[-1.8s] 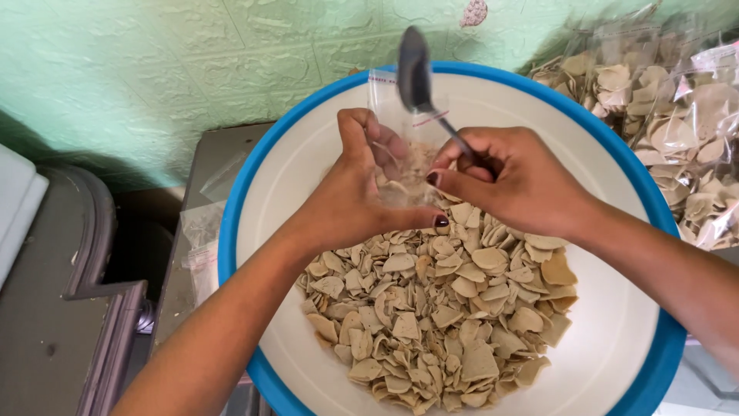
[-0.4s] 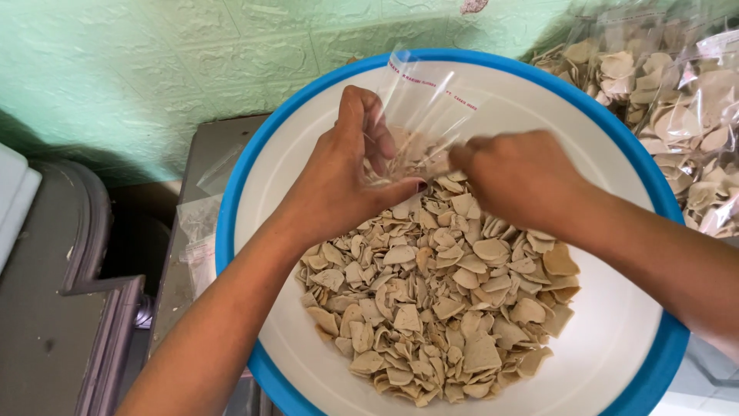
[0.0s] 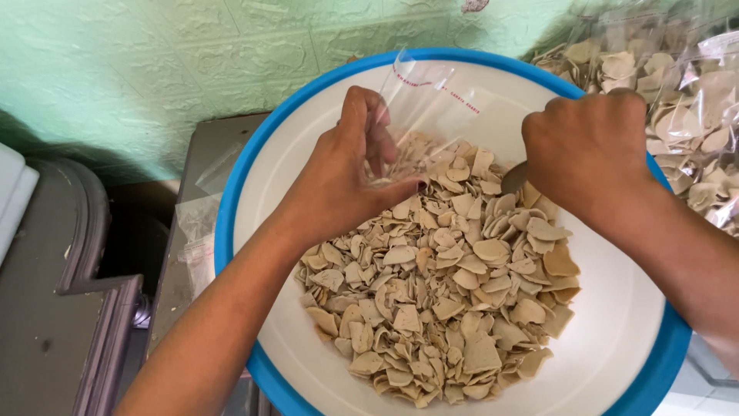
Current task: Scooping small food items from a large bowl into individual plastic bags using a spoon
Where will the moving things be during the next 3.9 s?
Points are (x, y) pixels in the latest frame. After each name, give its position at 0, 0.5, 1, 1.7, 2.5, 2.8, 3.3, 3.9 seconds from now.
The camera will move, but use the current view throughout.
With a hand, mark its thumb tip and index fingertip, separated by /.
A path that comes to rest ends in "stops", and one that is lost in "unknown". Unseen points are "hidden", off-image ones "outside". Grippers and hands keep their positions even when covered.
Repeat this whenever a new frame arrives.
metal spoon: (520, 173) (528, 230) (495, 302) (451, 245) (424, 300) (423, 298) (424, 299) (440, 312)
small clear plastic bag: (420, 125) (424, 123) (427, 124) (420, 119) (420, 112) (418, 112) stops
right hand: (498, 191)/(571, 168) (559, 197)/(567, 202) (506, 273)/(512, 272) (467, 227)/(480, 223) (435, 279)/(455, 271) (430, 282)/(454, 269) (434, 280)/(455, 275) (436, 312)/(454, 301)

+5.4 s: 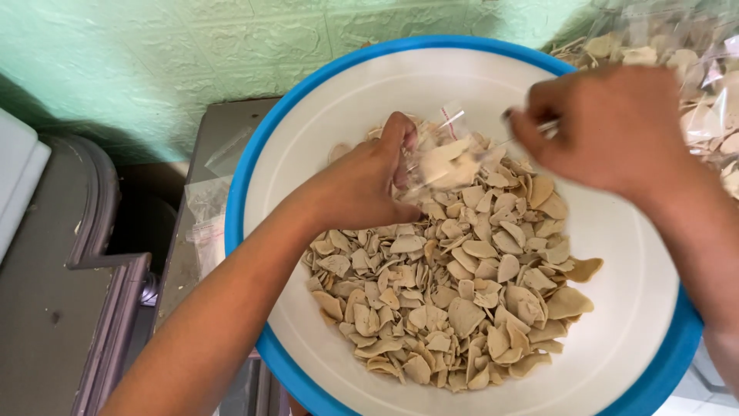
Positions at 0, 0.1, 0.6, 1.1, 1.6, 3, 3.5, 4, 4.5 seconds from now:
metal spoon: (497, 147) (471, 150) (445, 124) (476, 99) (469, 118) (440, 113) (480, 118) (416, 226) (421, 245)
small clear plastic bag: (439, 156) (438, 156) (439, 136) (418, 116) (412, 125) (443, 116) (439, 96) (424, 92) (428, 97)
left hand: (418, 218)/(413, 155) (424, 218)/(413, 153) (420, 190)/(404, 125) (406, 167)/(391, 114) (405, 166)/(381, 162) (421, 185)/(423, 134) (427, 172)/(422, 113) (409, 143)/(405, 94) (419, 157)/(410, 102)
right hand: (516, 114)/(537, 133) (500, 142)/(504, 139) (509, 108)/(501, 108) (550, 78)/(548, 85) (534, 97)/(524, 100) (502, 101)/(503, 97) (510, 126)/(513, 134) (451, 205)/(460, 211) (448, 228)/(450, 233)

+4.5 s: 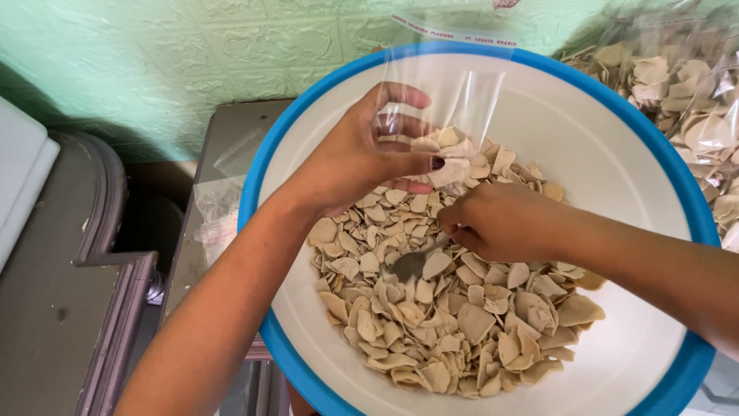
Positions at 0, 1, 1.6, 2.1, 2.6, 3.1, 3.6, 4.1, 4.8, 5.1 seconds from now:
metal spoon: (430, 251) (455, 261) (513, 161) (511, 144) (470, 80) (492, 105) (510, 125) (456, 201) (466, 250) (463, 253)
small clear plastic bag: (443, 104) (437, 101) (435, 144) (434, 166) (441, 121) (416, 75) (415, 86) (422, 89) (430, 89) (432, 89)
left hand: (433, 163)/(425, 108) (427, 164)/(431, 111) (402, 208)/(413, 150) (408, 226)/(425, 167) (418, 190)/(429, 129) (427, 155)/(420, 72) (428, 152)/(423, 82) (435, 151)/(424, 91) (442, 151)/(431, 96) (443, 152)/(432, 97)
right hand: (457, 234)/(459, 238) (471, 237)/(487, 244) (551, 111)/(565, 147) (547, 105)/(568, 121) (558, 72)/(545, 78) (662, 20)/(652, 10) (538, 123)/(529, 121) (490, 183)/(492, 189) (501, 218)/(516, 229) (492, 223)/(512, 231)

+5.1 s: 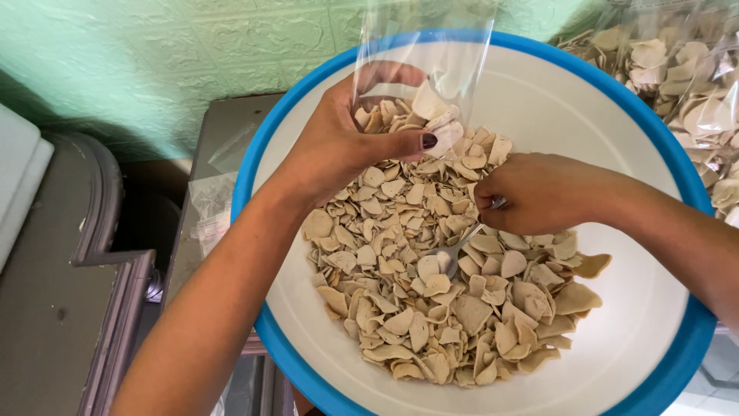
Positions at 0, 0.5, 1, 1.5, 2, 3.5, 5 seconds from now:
metal spoon: (458, 245) (452, 252) (495, 142) (513, 102) hidden (459, 221) (459, 275)
small clear plastic bag: (419, 79) (412, 78) (419, 95) (446, 132) (406, 69) (396, 70) (405, 78)
left hand: (431, 143)/(420, 86) (425, 140)/(413, 86) (405, 161)/(403, 111) (417, 199)/(424, 140) (415, 142)/(407, 68) (418, 124)/(415, 66) (428, 128)/(422, 81)
right hand: (486, 214)/(506, 221) (473, 212)/(492, 224) (541, 88)/(551, 126) (589, 39)/(615, 89) unknown

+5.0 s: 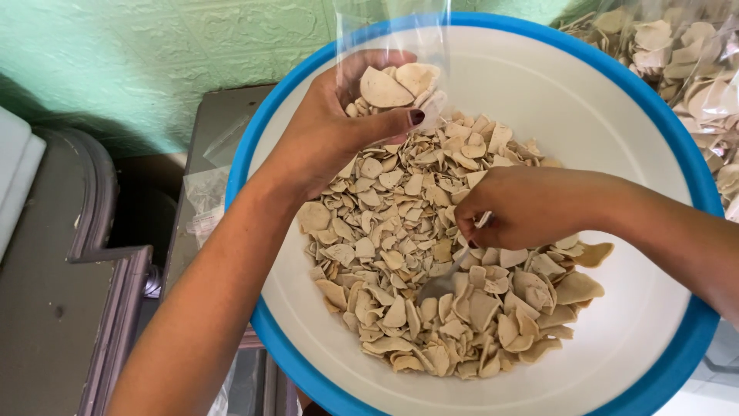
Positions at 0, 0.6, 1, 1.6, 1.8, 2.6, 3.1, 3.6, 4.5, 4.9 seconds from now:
metal spoon: (455, 268) (469, 269) (450, 255) (452, 274) (453, 268) (493, 142) (448, 126) (442, 169) (432, 232) (410, 255)
small clear plastic bag: (395, 65) (394, 66) (395, 67) (396, 68) (399, 72) (396, 147) (414, 135) (394, 68) stops
left hand: (419, 118)/(413, 68) (418, 121)/(411, 69) (417, 124)/(412, 73) (417, 126)/(414, 70) (417, 133)/(414, 76) (372, 208)/(380, 133) (398, 200)/(396, 113) (412, 147)/(395, 33) (414, 110)/(404, 64) (418, 122)/(405, 62)
right hand: (478, 233)/(479, 246) (488, 235)/(497, 246) (472, 229)/(478, 235) (471, 243)/(480, 250) (465, 229)/(485, 244) (540, 93)/(561, 128) (507, 111)/(505, 115) outside/(638, 37) (470, 207)/(453, 215) (451, 227)/(430, 240)

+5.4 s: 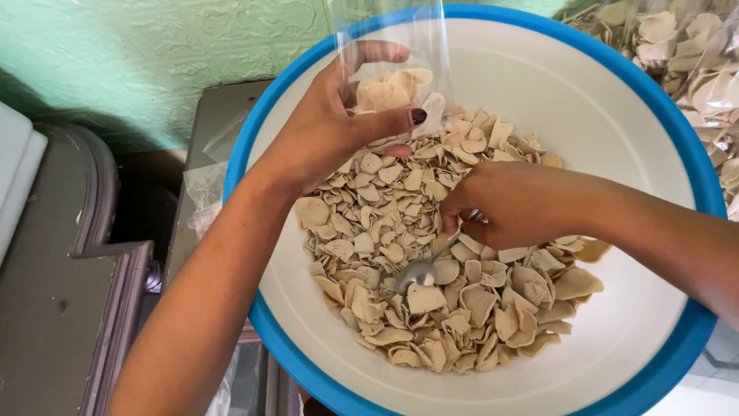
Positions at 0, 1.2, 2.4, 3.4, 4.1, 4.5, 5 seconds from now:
metal spoon: (434, 258) (457, 270) (477, 83) (468, 74) (454, 188) (471, 193) (450, 233)
small clear plastic bag: (390, 69) (395, 70) (419, 132) (419, 84) (407, 77) (411, 82) (411, 85)
left hand: (420, 119)/(407, 61) (421, 124)/(408, 65) (400, 194)/(417, 130) (419, 148)/(430, 92) (414, 128)/(411, 75) (417, 133)/(420, 81) (419, 134)/(419, 85)
right hand: (474, 222)/(454, 238) (475, 234)/(475, 249) (518, 68)/(542, 67) (468, 118)/(462, 110) (496, 164)/(488, 171) (505, 168)/(500, 176) (479, 199)/(486, 210)

